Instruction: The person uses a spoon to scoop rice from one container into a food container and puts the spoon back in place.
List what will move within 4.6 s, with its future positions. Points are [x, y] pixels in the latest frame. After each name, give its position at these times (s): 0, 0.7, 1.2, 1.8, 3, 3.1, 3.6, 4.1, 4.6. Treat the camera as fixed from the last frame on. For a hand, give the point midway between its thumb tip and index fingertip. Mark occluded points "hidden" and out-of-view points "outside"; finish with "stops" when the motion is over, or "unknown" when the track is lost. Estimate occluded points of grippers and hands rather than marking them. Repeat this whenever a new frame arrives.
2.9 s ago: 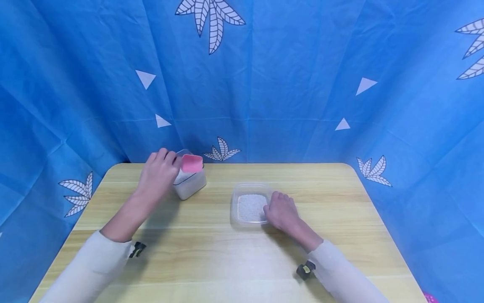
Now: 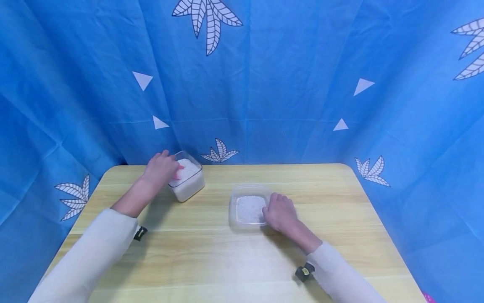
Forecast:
left hand: [170, 172] [173, 172] [173, 176] [172, 174] [165, 174] [164, 174] [158, 172] stops

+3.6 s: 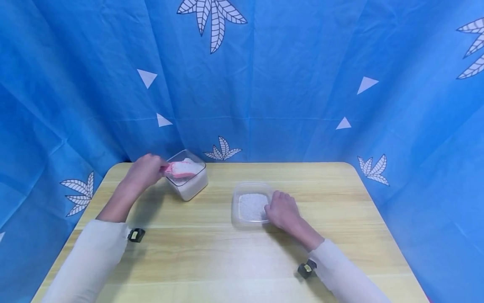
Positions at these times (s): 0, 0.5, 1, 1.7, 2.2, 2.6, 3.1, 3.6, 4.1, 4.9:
pink plastic scoop: [178, 171] [176, 169] [175, 168] [181, 170] [189, 171] [198, 174] [208, 179] [219, 185] [227, 189] [230, 190]
left hand: [162, 170] [162, 171] [161, 170] [165, 173] [174, 174] [183, 177] [195, 182] [206, 188] [213, 191] [215, 188]

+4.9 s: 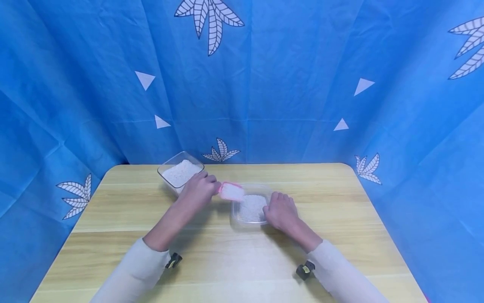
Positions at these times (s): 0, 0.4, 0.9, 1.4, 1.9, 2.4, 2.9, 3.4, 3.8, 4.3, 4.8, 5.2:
pink plastic scoop: [228, 191] [231, 190] [236, 189] [241, 189] [244, 187] [245, 184] [237, 178] [227, 174] [223, 171] [216, 168] [209, 166] [204, 165]
left hand: [213, 190] [214, 187] [219, 184] [223, 184] [227, 181] [229, 180] [220, 174] [211, 169] [206, 167] [198, 166] [191, 165] [186, 162]

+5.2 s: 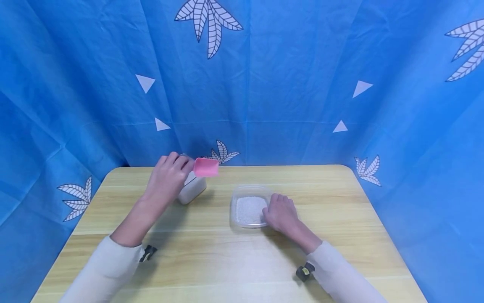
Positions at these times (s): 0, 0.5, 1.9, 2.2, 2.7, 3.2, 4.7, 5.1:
pink plastic scoop: [203, 167] [197, 165] [180, 164] [178, 166] [176, 171] [177, 172] hidden hidden
left hand: [185, 164] [179, 164] [162, 163] [159, 166] [158, 171] [160, 175] [183, 178] [186, 174]

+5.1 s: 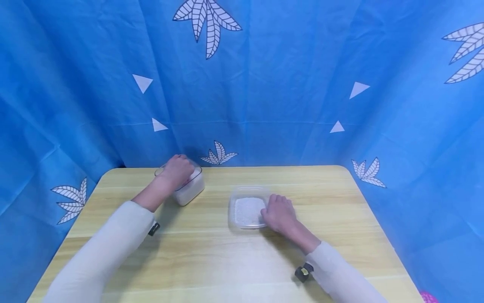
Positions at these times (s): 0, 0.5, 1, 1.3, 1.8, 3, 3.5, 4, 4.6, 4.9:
left hand: [184, 175] [182, 176] [179, 180] [178, 179] [174, 179] [171, 180] [168, 178] [167, 178] stops

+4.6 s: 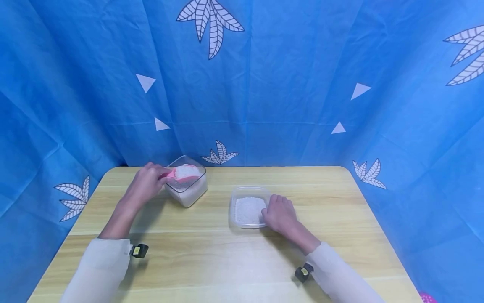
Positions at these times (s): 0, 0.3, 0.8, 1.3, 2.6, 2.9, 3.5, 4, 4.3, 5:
pink plastic scoop: [181, 174] [180, 174] [181, 174] [187, 173] [209, 183] [215, 186] [221, 189] [224, 191] [224, 191] [229, 191]
left hand: [166, 175] [166, 175] [166, 175] [172, 174] [195, 184] [202, 186] [209, 189] [213, 191] [213, 191] [219, 190]

